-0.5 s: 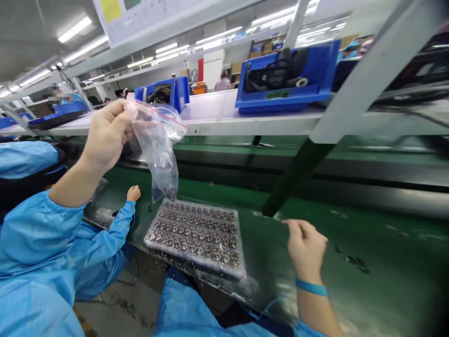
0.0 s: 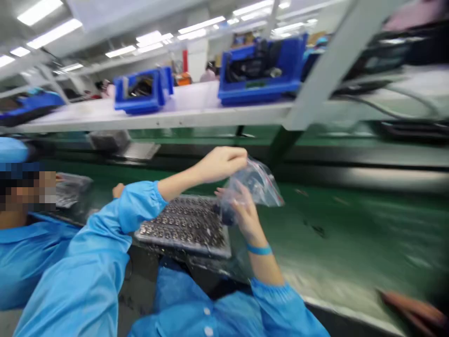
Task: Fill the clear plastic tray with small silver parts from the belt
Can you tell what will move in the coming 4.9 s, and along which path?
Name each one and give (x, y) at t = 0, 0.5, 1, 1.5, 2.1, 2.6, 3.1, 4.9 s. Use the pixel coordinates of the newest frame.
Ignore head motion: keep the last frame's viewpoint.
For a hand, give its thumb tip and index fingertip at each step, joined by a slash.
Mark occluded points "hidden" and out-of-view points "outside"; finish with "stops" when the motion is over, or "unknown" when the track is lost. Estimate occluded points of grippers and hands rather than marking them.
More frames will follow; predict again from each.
clear plastic zip bag of small dark parts: (247, 189) (284, 195) (251, 206) (254, 204) (252, 200) (251, 202) (240, 200) (218, 164)
left hand: (244, 162)/(234, 166) (240, 185)/(250, 199) (241, 192)/(237, 191) (247, 188)/(243, 181) (247, 189)/(244, 181) (244, 187)/(242, 180) (235, 186)/(224, 181) (208, 195)/(207, 175)
right hand: (228, 198)/(230, 179) (298, 197)/(286, 185) (268, 208)/(260, 204) (268, 209)/(255, 199) (258, 208)/(245, 196) (251, 207)/(242, 200) (249, 205)/(247, 204) (232, 179)/(209, 184)

